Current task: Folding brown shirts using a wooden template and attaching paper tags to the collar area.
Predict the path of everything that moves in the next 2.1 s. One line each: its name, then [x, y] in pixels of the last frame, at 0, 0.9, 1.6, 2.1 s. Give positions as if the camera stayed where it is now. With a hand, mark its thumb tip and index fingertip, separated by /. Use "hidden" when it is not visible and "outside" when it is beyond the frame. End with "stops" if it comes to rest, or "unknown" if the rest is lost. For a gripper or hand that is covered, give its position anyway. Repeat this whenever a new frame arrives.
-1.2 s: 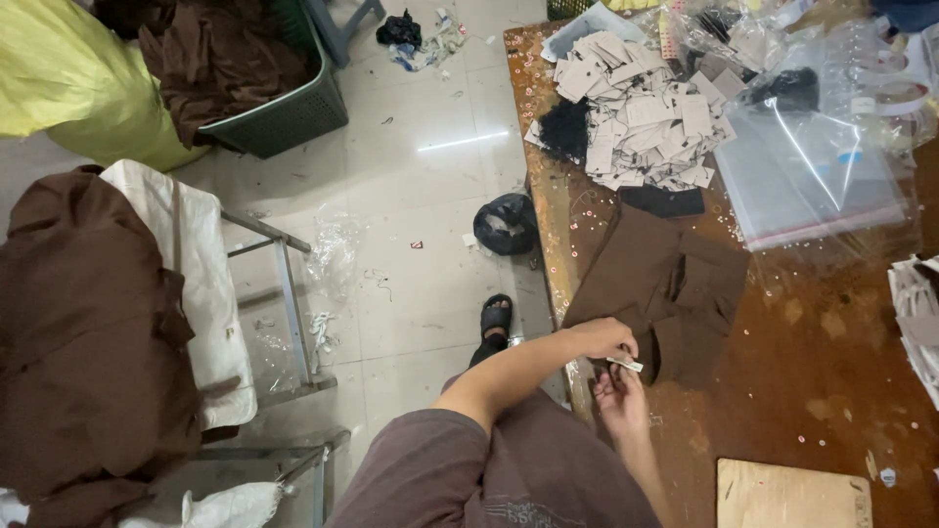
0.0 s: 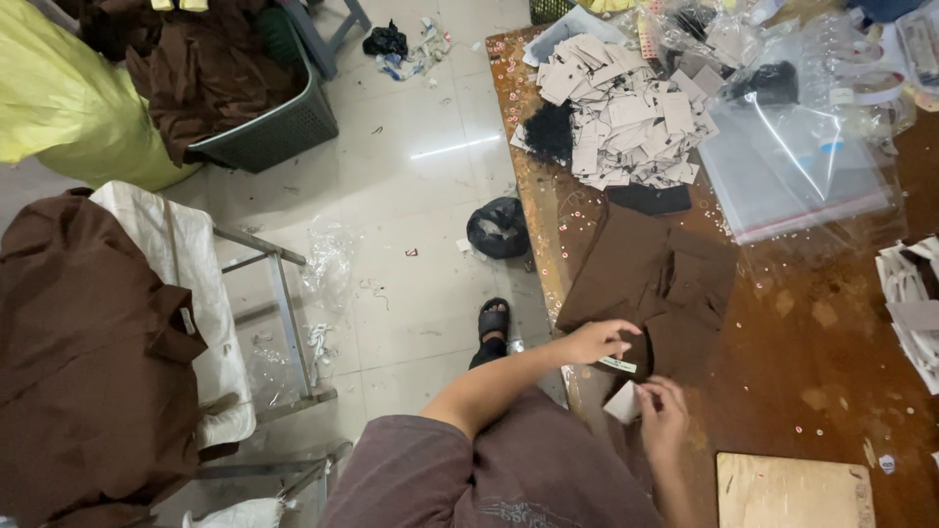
white paper hang tag: [622, 402] [610, 394] [604, 390] [598, 382]
right hand: [642, 391]/[643, 390] [628, 363]/[628, 360] [625, 364]/[625, 357] [627, 390]/[634, 395]

